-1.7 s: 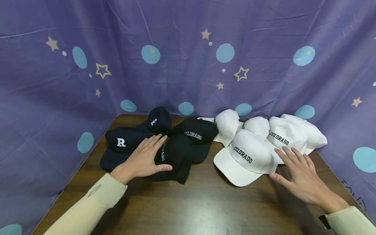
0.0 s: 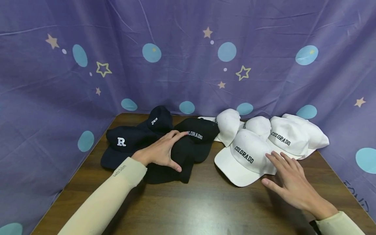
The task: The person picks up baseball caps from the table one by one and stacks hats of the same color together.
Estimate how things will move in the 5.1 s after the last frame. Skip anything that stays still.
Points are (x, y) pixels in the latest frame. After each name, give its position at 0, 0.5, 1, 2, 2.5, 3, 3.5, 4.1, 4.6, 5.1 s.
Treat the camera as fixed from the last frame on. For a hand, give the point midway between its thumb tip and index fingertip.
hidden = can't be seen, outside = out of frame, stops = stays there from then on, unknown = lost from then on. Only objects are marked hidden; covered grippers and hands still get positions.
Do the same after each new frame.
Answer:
black COLORADO cap: (178, 157) (175, 166) (172, 169) (152, 176) (144, 181) stops
left hand: (181, 151) (181, 147) (176, 144) (151, 147) (142, 152) (143, 152) (143, 150) (134, 140) (130, 136) (125, 129)
right hand: (260, 167) (254, 167) (249, 166) (241, 164) (239, 163) (237, 164) unknown

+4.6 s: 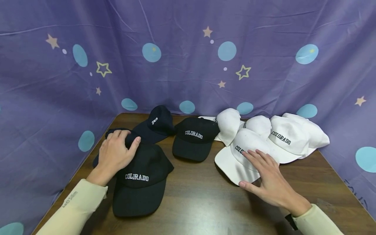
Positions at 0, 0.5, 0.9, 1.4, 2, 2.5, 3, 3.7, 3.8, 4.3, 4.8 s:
navy cap with letter R: (109, 134) (109, 134) (120, 154) (120, 153) (120, 151) (123, 141) (126, 128) (151, 121) (156, 121) (178, 134) (193, 149)
left hand: (130, 136) (125, 129) (129, 135) (126, 137) (123, 135) (118, 124) (121, 111) (145, 103) (149, 103) (172, 115) (187, 130)

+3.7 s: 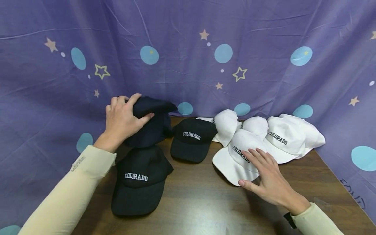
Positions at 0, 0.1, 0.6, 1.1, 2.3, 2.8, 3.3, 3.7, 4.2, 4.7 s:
navy cap with letter R: (149, 122) (153, 122) (175, 135) (190, 150) (196, 181) (200, 181) (203, 182) (202, 183) (196, 183) (196, 183)
left hand: (143, 105) (147, 105) (170, 116) (185, 131) (194, 163) (196, 166) (200, 165) (197, 161) (191, 151) (186, 148)
right hand: (237, 167) (237, 167) (238, 167) (238, 166) (239, 166) (237, 165) (237, 166) (236, 165) (236, 164) (241, 159)

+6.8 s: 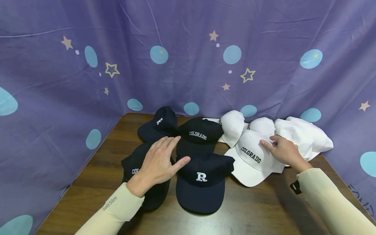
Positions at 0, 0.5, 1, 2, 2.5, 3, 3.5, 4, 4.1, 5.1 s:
white COLORADO cap: (253, 157) (253, 158) (257, 157) (273, 163) (271, 174) (271, 187) (269, 189) stops
right hand: (261, 140) (265, 139) (270, 137) (284, 137) (282, 146) (279, 157) (274, 158) (273, 155) (273, 152) (262, 152)

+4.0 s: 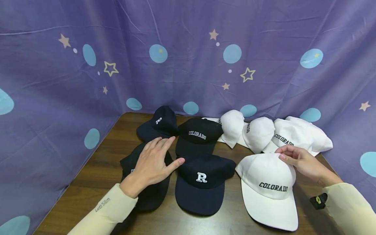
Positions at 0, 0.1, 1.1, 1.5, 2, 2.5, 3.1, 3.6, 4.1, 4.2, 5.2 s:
navy cap with letter R: (159, 124) (159, 124) (159, 124) (159, 124) (159, 124) (159, 124) (167, 122) (169, 123) (170, 122) (170, 122) (161, 129)
left hand: (175, 148) (175, 148) (175, 146) (172, 136) (160, 119) (161, 113) (167, 115) (167, 118) (165, 117) (164, 118) (155, 116)
right hand: (273, 155) (273, 153) (262, 152) (258, 154) (255, 157) (254, 158) stops

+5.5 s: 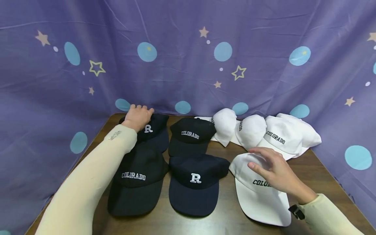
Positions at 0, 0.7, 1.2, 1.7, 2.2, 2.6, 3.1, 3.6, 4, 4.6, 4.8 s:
navy cap with letter R: (150, 131) (147, 121) (153, 118) (164, 118) (176, 128) (186, 146) (195, 160) (198, 171) (198, 177) (199, 180) (198, 180)
left hand: (145, 116) (142, 104) (148, 95) (155, 93) (170, 100) (184, 116) (196, 133) (203, 148) (206, 155) (206, 158) (208, 167)
right hand: (244, 157) (244, 156) (245, 156) (245, 159) (241, 161) (238, 164) stops

